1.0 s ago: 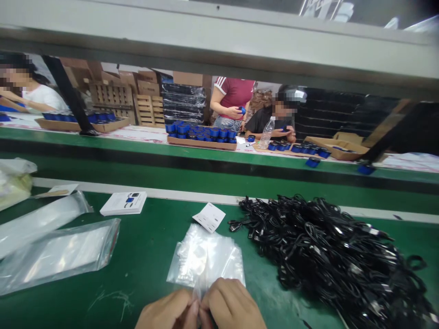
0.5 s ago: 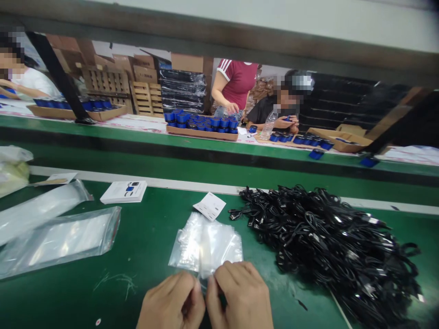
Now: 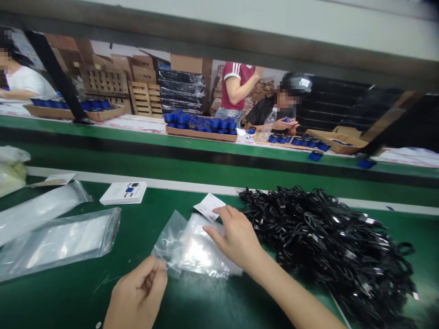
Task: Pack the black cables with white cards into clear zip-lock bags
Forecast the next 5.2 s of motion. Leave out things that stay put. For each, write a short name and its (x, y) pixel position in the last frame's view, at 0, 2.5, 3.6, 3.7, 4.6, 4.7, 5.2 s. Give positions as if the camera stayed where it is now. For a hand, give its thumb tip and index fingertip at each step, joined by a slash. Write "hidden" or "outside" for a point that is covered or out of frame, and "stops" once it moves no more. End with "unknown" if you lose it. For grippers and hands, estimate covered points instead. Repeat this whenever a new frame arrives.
clear zip-lock bag: (171, 242) (179, 261) (169, 252) (153, 233) (162, 229) (162, 233) (179, 238)
white printed card: (211, 205) (204, 204) (205, 201) (206, 199) (187, 284) (190, 284) (196, 289)
left hand: (163, 265)/(160, 288) (176, 276)/(175, 299) (172, 267)/(167, 286) (162, 253)/(159, 261) (161, 246)/(168, 252) (164, 251)/(170, 264) (176, 255)/(180, 268)
right hand: (207, 229)/(212, 218) (195, 206)/(198, 212) (206, 204)/(209, 210) (212, 208)/(210, 217) (179, 299)/(180, 294) (184, 295)/(185, 308) unknown

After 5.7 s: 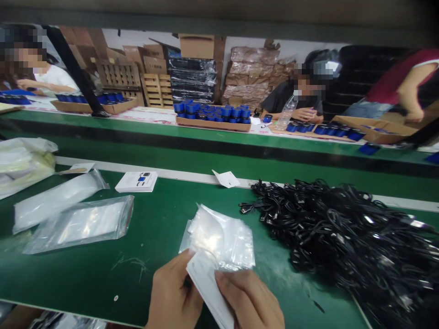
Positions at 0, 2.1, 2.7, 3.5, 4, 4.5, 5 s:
clear zip-lock bag: (206, 237) (185, 251) (182, 256) (196, 265) (206, 281) (212, 313) (216, 305)
white printed card: (210, 288) (186, 252) (180, 255) (194, 262) (202, 277) (208, 323) (216, 313)
coiled black cable: (248, 208) (248, 207) (229, 282) (209, 275) (208, 281) (200, 299) (213, 303)
left hand: (200, 265)/(200, 284) (195, 274)/(192, 295) (198, 271)/(200, 286) (198, 291)/(208, 301) (209, 303)/(217, 325) (217, 287)/(209, 306) (203, 274)/(204, 289)
right hand: (226, 283)/(213, 278) (253, 207)/(242, 202) (227, 286)/(226, 283) (215, 294)/(217, 305) (223, 288)/(220, 285) (223, 295)/(225, 298) (232, 282)/(235, 300)

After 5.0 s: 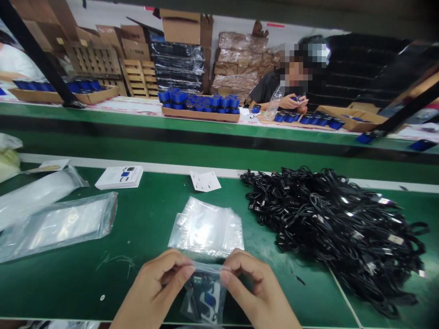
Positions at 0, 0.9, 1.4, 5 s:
white printed card: (204, 300) (210, 310) (208, 310) hidden
coiled black cable: (199, 292) (209, 300) (207, 301) hidden
left hand: (192, 265)/(193, 278) (205, 271)/(210, 277) (201, 270)/(203, 290) (191, 280)/(189, 301)
right hand: (220, 268)/(223, 286) (217, 270)/(208, 275) (214, 275)/(212, 291) (205, 293)/(200, 281)

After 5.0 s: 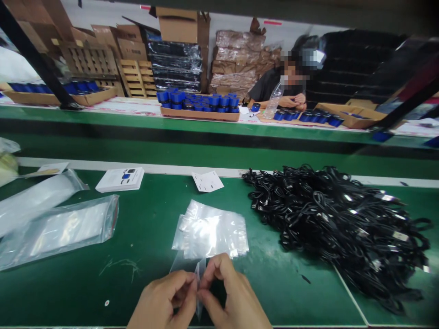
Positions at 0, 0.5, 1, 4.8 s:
clear zip-lock bag: (192, 273) (204, 257) (192, 260) hidden
left hand: (197, 283)/(195, 304) (193, 281)/(196, 296) (178, 267)/(173, 296) unknown
right hand: (211, 295)/(206, 283) (206, 278)/(201, 293) (212, 250)/(215, 272) (344, 199)/(338, 199)

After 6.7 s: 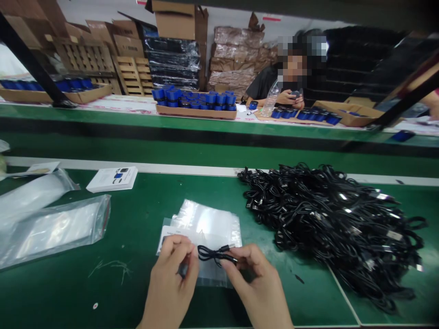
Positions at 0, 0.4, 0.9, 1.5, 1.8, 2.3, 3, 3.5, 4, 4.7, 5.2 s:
clear zip-lock bag: (175, 245) (186, 254) (187, 257) (200, 274) (200, 279) (194, 276) (202, 284) (204, 287) (203, 292) (200, 297) outside
white printed card: (171, 242) (181, 251) (181, 257) (195, 278) (195, 283) (191, 284) (203, 292) (205, 303) (204, 309) (201, 308) outside
coiled black cable: (217, 255) (203, 253) (200, 256) (196, 269) (190, 280) (184, 273) (197, 282) (203, 283) (202, 289) (197, 295) hidden
left hand: (194, 251)/(196, 257) (195, 264)/(203, 264) (195, 274)/(206, 279) (208, 286)/(217, 295) (209, 291)/(204, 260) (192, 256)/(193, 266) (187, 259)/(186, 272) (198, 270)/(203, 262) (196, 268)/(205, 272) (193, 262)/(195, 277) outside
right hand: (225, 257)/(230, 258) (215, 264)/(209, 266) (213, 275)/(212, 272) (208, 265)/(220, 280) (208, 268)/(199, 274) (212, 270)/(214, 279) (216, 259)/(217, 273) (211, 256)/(206, 270) (210, 264)/(205, 283) (210, 260)/(213, 286) (192, 287)/(193, 256)

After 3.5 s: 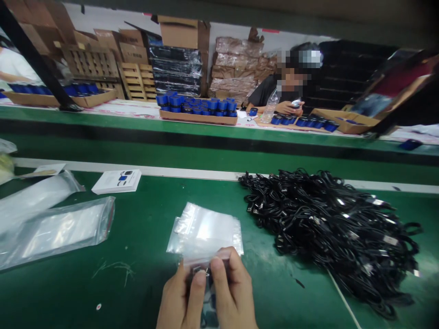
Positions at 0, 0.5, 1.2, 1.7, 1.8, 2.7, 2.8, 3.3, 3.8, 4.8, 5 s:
clear zip-lock bag: (207, 288) (207, 293) (204, 297) outside outside hidden hidden hidden hidden hidden hidden
white printed card: (209, 303) (208, 309) (205, 308) outside outside hidden hidden hidden hidden hidden hidden
coiled black cable: (206, 284) (206, 289) (201, 295) hidden hidden hidden hidden hidden hidden hidden hidden
stack of clear zip-lock bags: (209, 230) (209, 230) (209, 230) (209, 230) (209, 230) (205, 242) (207, 237) (208, 235) (206, 230) (218, 235) (230, 220)
left hand: (202, 270)/(206, 264) (200, 269)/(208, 274) (197, 263)/(199, 278) outside outside (171, 302)/(175, 310) (177, 305)/(182, 313) (206, 308)/(214, 292) (201, 301)/(214, 293) (201, 298)/(210, 288) (208, 328)/(195, 249)
right hand: (214, 257)/(209, 271) (213, 265)/(208, 284) (213, 261)/(217, 287) (195, 288)/(196, 258) (200, 296)/(196, 264) (209, 247)/(211, 246) (209, 232)/(207, 222) (210, 225)/(209, 214) (207, 218)/(214, 217) (216, 228)/(219, 228) (226, 216)/(226, 211)

